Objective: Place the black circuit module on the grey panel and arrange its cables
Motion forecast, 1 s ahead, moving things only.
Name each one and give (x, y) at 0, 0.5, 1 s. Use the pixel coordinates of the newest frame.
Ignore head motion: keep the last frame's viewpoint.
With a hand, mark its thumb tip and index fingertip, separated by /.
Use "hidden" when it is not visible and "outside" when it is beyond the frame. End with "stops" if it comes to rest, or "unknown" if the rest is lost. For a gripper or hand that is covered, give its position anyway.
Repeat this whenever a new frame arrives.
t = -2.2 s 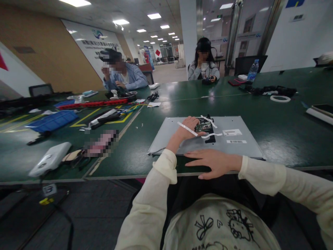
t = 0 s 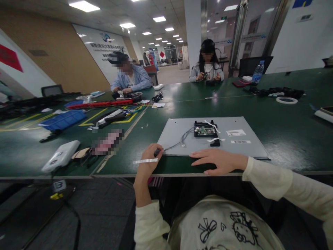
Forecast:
left hand: (162, 151)/(163, 151) (168, 150)/(169, 144) (168, 150)/(168, 143)
right hand: (206, 176)/(192, 166) (205, 177)/(191, 166) (203, 142)/(197, 125)

